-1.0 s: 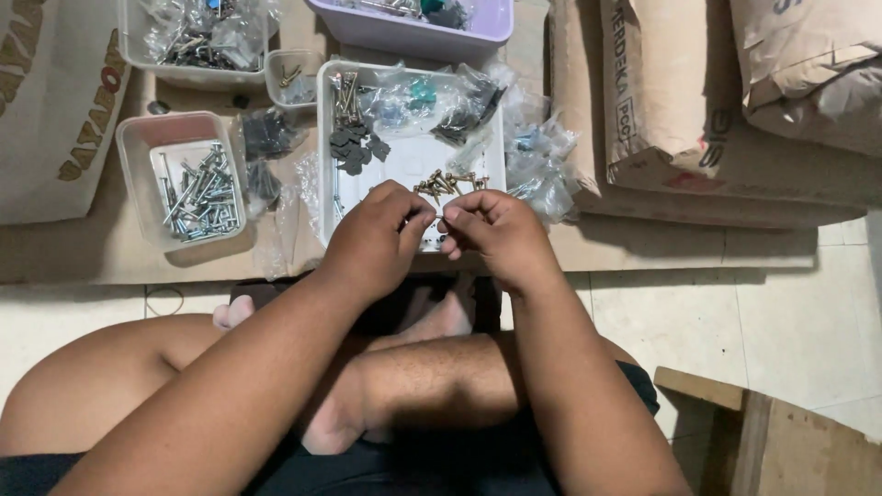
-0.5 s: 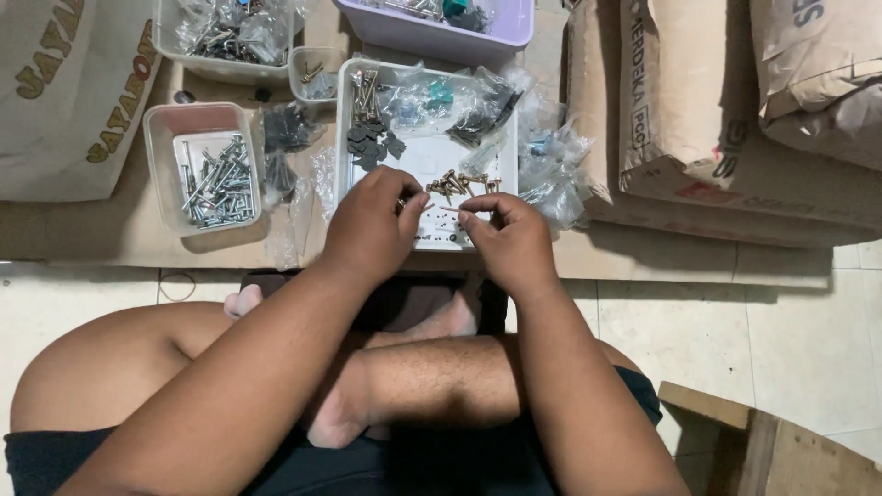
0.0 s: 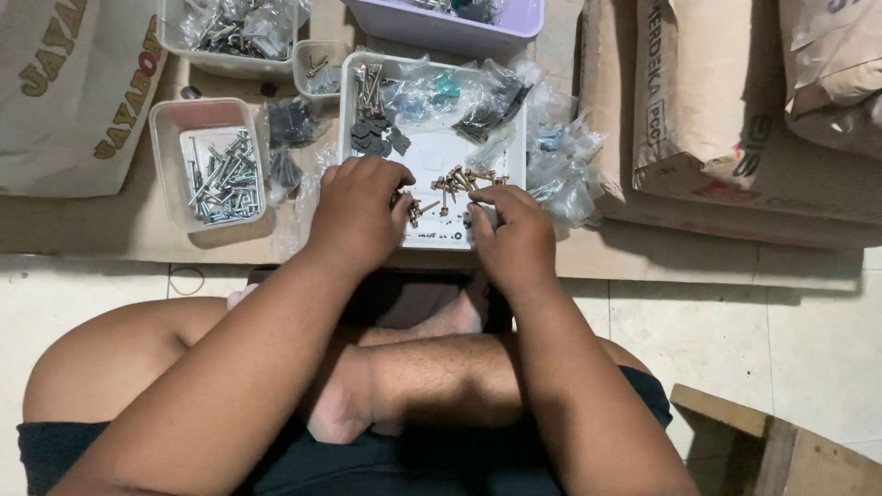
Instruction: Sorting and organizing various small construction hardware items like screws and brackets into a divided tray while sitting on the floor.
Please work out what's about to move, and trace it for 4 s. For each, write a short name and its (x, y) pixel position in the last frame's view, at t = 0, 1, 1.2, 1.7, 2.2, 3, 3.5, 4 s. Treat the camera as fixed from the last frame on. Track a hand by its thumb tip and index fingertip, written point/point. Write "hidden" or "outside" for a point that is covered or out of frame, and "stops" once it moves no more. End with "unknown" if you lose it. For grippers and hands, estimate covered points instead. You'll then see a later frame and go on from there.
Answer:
small bunch of brass screws: (418, 211) (432, 217) (433, 216) (449, 212) stops
left hand: (405, 202)/(404, 186) (419, 221)/(415, 215) (420, 215)/(417, 212) (446, 213)/(446, 201) (456, 222)/(457, 204) (456, 218)/(448, 217) (460, 224)/(453, 215) (460, 218)/(456, 207)
right hand: (473, 211)/(470, 199) (500, 206)/(499, 194) (491, 211)/(491, 199) (471, 216)/(467, 210) (478, 214)/(471, 232) (469, 226)/(464, 226) stops

